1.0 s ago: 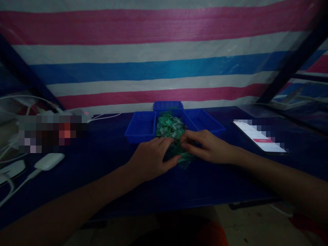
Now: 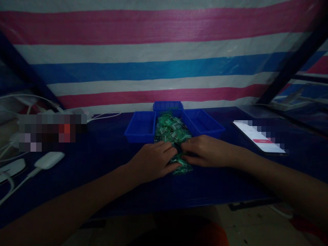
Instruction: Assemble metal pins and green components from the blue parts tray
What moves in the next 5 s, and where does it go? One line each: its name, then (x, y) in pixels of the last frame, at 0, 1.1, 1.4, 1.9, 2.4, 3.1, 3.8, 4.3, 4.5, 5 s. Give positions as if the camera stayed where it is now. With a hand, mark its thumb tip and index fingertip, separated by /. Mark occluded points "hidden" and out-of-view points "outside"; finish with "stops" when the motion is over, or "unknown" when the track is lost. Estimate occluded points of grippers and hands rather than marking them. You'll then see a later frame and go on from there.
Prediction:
small green plastic bag: (181, 164) (181, 164) (181, 164) (181, 164) (180, 162) (181, 159) stops
left hand: (180, 165)/(174, 156) (177, 159)/(173, 158) (177, 157)/(172, 158) (177, 158)/(172, 157) (177, 159)/(172, 157) (175, 157)/(174, 155) (180, 164)/(173, 157) (176, 165)/(172, 156) stops
right hand: (185, 159)/(188, 159) (184, 161)/(187, 159) (184, 160)/(187, 159) (183, 160)/(185, 159) (184, 158)/(186, 158) (183, 156)/(186, 157) (187, 152)/(187, 155) (186, 152)/(186, 154) (186, 153)/(186, 155) (183, 160)/(183, 157)

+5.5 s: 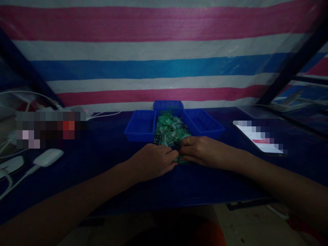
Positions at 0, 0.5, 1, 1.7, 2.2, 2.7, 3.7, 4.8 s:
right hand: (182, 159)/(184, 159) (183, 159)/(183, 159) (184, 165)/(183, 161) (184, 164)/(183, 161) (183, 161)/(181, 159) (183, 160)/(182, 161) (183, 164)/(177, 157) (184, 162)/(182, 159)

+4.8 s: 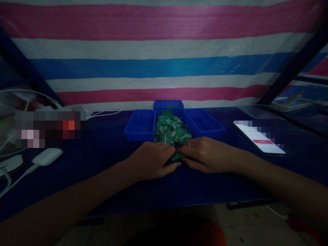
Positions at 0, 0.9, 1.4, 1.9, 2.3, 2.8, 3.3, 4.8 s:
small green plastic bag: (177, 156) (175, 150) (178, 149) (177, 147) (179, 146) (178, 138) (175, 136) (172, 132)
left hand: (179, 164)/(171, 158) (176, 157)/(166, 155) (177, 154)/(167, 158) (180, 157)/(172, 161) (178, 158)/(170, 160) (176, 146)/(167, 155) (165, 127)/(170, 136) (171, 136)/(166, 143)
right hand: (185, 162)/(182, 159) (183, 157)/(178, 153) (184, 160)/(173, 148) (184, 157)/(174, 147) (184, 153)/(177, 145) (192, 140)/(180, 134) (191, 145)/(176, 138) (185, 157)/(177, 147)

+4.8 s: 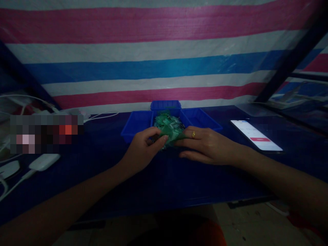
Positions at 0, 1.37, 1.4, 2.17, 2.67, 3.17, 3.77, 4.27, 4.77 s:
small green plastic bag: (168, 133) (173, 129) (173, 129) (168, 114) (166, 109) (162, 104) (168, 106) stops
left hand: (168, 137)/(163, 144) (165, 135)/(169, 129) (165, 135)/(169, 129) (175, 174)/(177, 172) (174, 176)/(175, 172) (175, 176)/(174, 173) (178, 162)/(175, 156) (173, 158)/(169, 158) (170, 153)/(167, 157)
right hand: (182, 157)/(175, 148) (191, 138)/(177, 137) (190, 138)/(176, 138) unknown

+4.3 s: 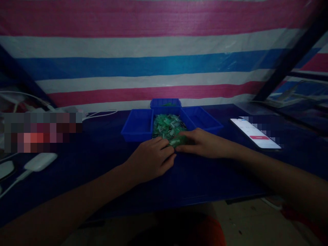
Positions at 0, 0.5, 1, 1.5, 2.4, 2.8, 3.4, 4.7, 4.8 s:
small green plastic bag: (178, 141) (177, 140) (178, 153) (178, 151) (178, 150) (179, 152) (179, 155) (178, 158) (178, 157)
left hand: (175, 156)/(170, 157) (171, 152)/(168, 156) (173, 158)/(173, 155) (174, 159)/(172, 156) (173, 161)/(170, 159) (175, 163)/(170, 163) (175, 164)/(169, 164) (176, 165)/(167, 167) (176, 165)/(167, 167)
right hand: (178, 150)/(179, 148) (179, 147)/(176, 143) (181, 151)/(175, 151) (181, 152)/(176, 151) (185, 155)/(183, 155) (185, 157)/(182, 157) (184, 160)/(185, 158) (181, 163)/(186, 162) (181, 163)/(186, 162)

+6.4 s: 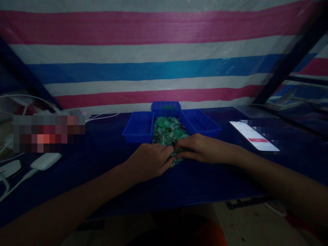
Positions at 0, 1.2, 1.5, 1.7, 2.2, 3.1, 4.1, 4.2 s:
small green plastic bag: (176, 156) (178, 156) (179, 155) (178, 156) (179, 156) (180, 157) stops
left hand: (174, 159)/(168, 157) (173, 162)/(170, 160) (173, 162)/(171, 160) (173, 163)/(174, 158) (174, 163)/(173, 159) (174, 164)/(174, 158) (174, 163)/(177, 160) (174, 163)/(178, 159)
right hand: (180, 158)/(178, 157) (182, 162)/(182, 159) (182, 161)/(182, 160) (183, 162)/(181, 159) (184, 162)/(181, 160) (183, 163)/(182, 161) stops

